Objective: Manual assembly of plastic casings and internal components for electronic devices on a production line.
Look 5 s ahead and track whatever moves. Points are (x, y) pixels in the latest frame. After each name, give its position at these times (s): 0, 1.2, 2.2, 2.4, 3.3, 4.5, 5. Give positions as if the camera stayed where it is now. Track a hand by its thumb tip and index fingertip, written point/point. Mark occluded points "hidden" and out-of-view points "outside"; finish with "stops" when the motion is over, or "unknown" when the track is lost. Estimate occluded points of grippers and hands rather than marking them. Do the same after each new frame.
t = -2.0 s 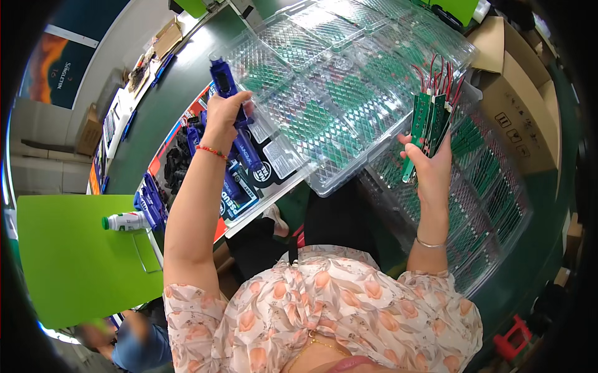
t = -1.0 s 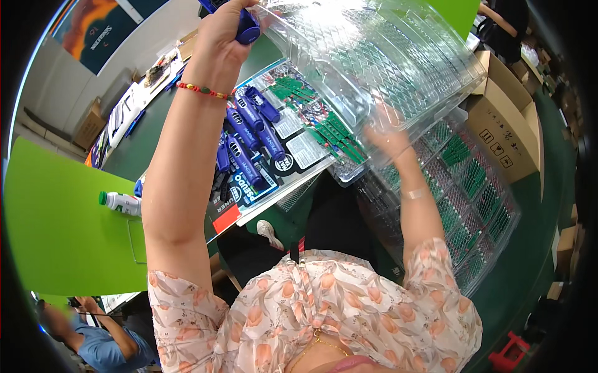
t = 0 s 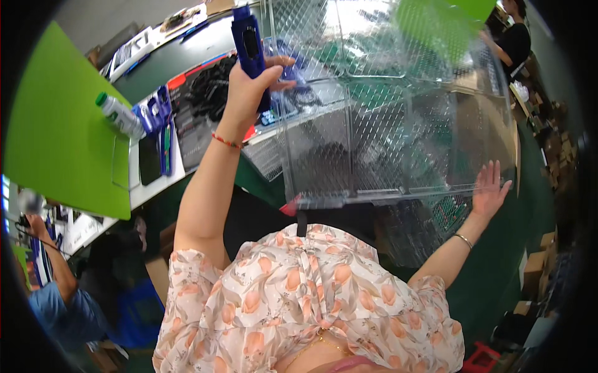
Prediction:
blue plastic casing: (250, 54) outside (228, 208) (216, 204) (245, 98) (235, 70) (230, 68)
clear plastic tray: (388, 107) (223, 306) hidden hidden hidden hidden hidden
left hand: (281, 68)/(276, 57) (201, 372)/(199, 372) (241, 209)/(236, 210) (237, 215)/(229, 216) (240, 115)/(249, 113) (232, 86)/(241, 81) (229, 85)/(237, 78)
right hand: (511, 185)/(498, 161) (222, 210)/(230, 216) (308, 127)/(308, 130) (304, 133)/(308, 131) (338, 51)/(336, 50) (260, 61)/(258, 56) (252, 68)/(250, 63)

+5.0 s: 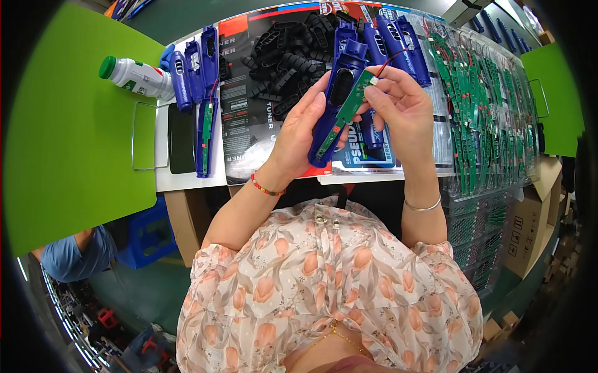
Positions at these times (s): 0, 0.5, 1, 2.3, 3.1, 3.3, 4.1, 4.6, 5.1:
blue plastic casing: (336, 103) (336, 105) (370, 98) outside outside stops
green circuit board with wires: (348, 108) (343, 111) (370, 84) outside outside stops
blue plastic casing: (344, 35) (344, 35) (344, 35) (344, 35) (352, 84) (355, 60) (357, 90) (368, 97) (380, 106)
black button insert: hidden hidden hidden hidden hidden outside (356, 81) (358, 84) (361, 90)
left hand: (320, 94)/(334, 72) (321, 93)/(333, 74) (341, 111)/(337, 79) outside (359, 69)/(342, 62) (358, 72)/(339, 55) (359, 107)/(357, 65) (351, 105)/(354, 70) (357, 107)/(359, 77)
right hand: (368, 88)/(366, 68) (357, 94)/(356, 71) (346, 92)/(356, 67) (412, 124)/(415, 115) (323, 23)/(326, 18) (345, 5)/outside (368, 73)/(367, 63) (359, 90)/(368, 68) (369, 94)/(389, 69)

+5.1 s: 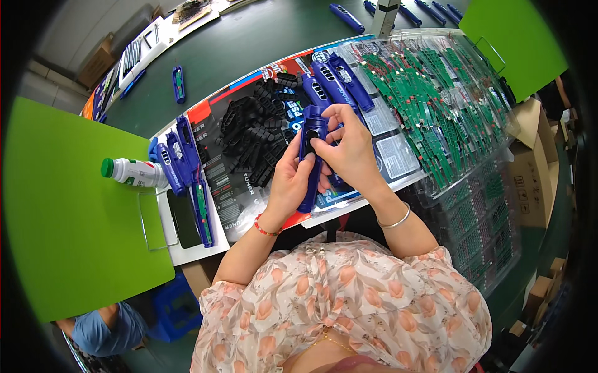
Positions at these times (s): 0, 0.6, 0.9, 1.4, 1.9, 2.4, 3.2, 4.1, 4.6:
blue plastic casing: (311, 157) (317, 158) (316, 158) (316, 154) (319, 150) (305, 145) (294, 150) (290, 151) (279, 121)
green circuit board with wires: hidden hidden hidden hidden hidden (420, 79) (280, 162) (286, 140) (279, 106)
left hand: (312, 155)/(308, 128) (314, 156)/(313, 131) (316, 154)/(317, 131) (316, 155)/(312, 129) (311, 141)/(317, 119) (295, 139)/(304, 119) (292, 144)/(299, 122) (304, 150)/(298, 123) (285, 127)/(281, 102)
right hand: (318, 141)/(326, 114) (319, 147)/(326, 103) (322, 137)/(323, 107) (318, 135)/(322, 119) (409, 72)/(416, 73) (431, 71)/(432, 64) (324, 131)/(320, 115) (309, 134)/(326, 87) (291, 121)/(312, 80)

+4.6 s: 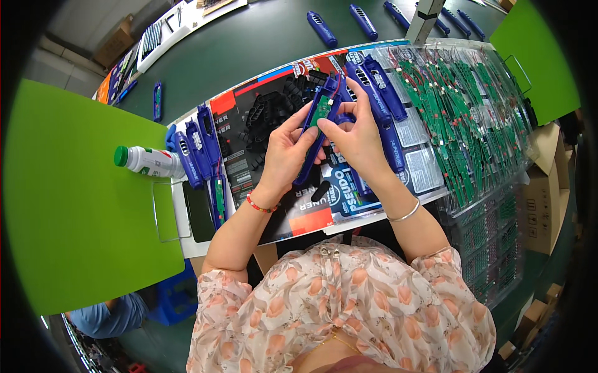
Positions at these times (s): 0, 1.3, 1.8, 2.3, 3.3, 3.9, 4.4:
blue plastic casing: (319, 129) (167, 95) stops
green circuit board with wires: (321, 114) (167, 94) stops
blue plastic casing: (321, 30) (307, 32) (315, 56) (334, 122) (332, 131) stops
black button insert: hidden (316, 93) (361, 65) (335, 108) (330, 120) (333, 120) (339, 119)
green circuit board with wires: hidden hidden hidden hidden hidden (453, 88) (343, 142)
left hand: (317, 130)/(314, 102) (307, 32)/(292, 26) (306, 68)/(309, 45) (331, 132)/(328, 105) (332, 147)/(324, 118) (317, 135)/(329, 117) (321, 135)/(333, 117)
right hand: (324, 124)/(349, 83) (322, 111)/(318, 100) (364, 69)/(367, 54) (340, 109)/(338, 95) (356, 107)/(365, 80) (451, 82)/(454, 71) (361, 126)/(363, 104)

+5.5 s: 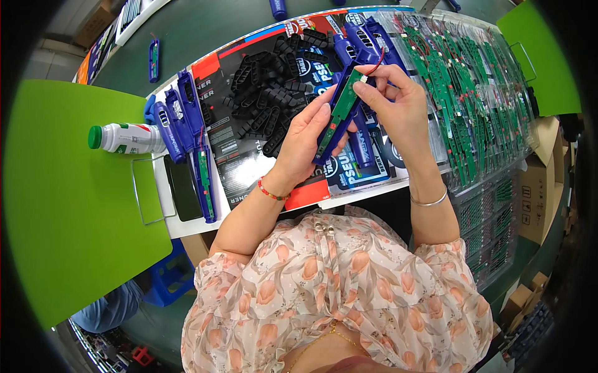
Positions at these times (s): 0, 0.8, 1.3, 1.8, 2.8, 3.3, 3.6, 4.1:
blue plastic casing: (340, 107) (343, 92) (206, 24) (210, 15) (178, 26) stops
green circuit board with wires: (342, 106) (346, 84) (206, 17) (210, 12) (179, 25) stops
blue plastic casing: (278, 7) (278, 7) (278, 7) (278, 7) (324, 88) (343, 95) (352, 95) (345, 93)
black button insert: hidden hidden hidden (308, 95) (327, 68) (338, 73) (338, 77) (333, 81)
left hand: (326, 104)/(338, 85) (332, 106)/(331, 81) (208, 24)/(208, 16) (206, 20)/(197, 20) (305, 89)/(312, 70) (316, 102)/(322, 78) (316, 102)/(322, 82) (313, 103)/(324, 83)
right hand: (358, 89)/(359, 73) (344, 86)/(374, 45) (336, 90)/(338, 83) (318, 114)/(316, 108) (338, 62)/(337, 49) (343, 79)/(359, 46) (341, 82)/(362, 45) (434, 80)/(442, 79)

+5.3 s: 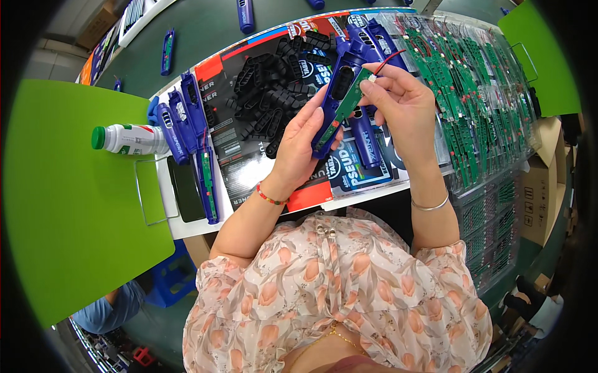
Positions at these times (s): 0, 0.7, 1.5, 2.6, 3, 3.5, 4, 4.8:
blue plastic casing: (337, 98) (337, 105) (336, 110) (176, 29) (152, 46) stops
green circuit board with wires: (346, 105) (340, 105) (336, 103) (175, 24) (151, 44) stops
blue plastic casing: (245, 15) (245, 15) (245, 15) (245, 15) (183, 2) (304, 54) (326, 97) (333, 94)
black button insert: hidden hidden hidden hidden (321, 108) (332, 51) (336, 72) (330, 82)
left hand: (320, 108)/(329, 87) (320, 109)/(330, 90) (320, 107)/(333, 90) (179, 46)/(178, 42) (205, 31)/(192, 24) (287, 57)/(299, 43) (313, 93)/(321, 75) (311, 99)/(315, 78)
right hand: (365, 83)/(364, 66) (358, 82)/(357, 71) (350, 87)/(351, 74) (322, 128)/(317, 121) (336, 110)/(330, 103) (341, 50)/(337, 37) (341, 76)/(343, 55) (430, 52)/(431, 49)

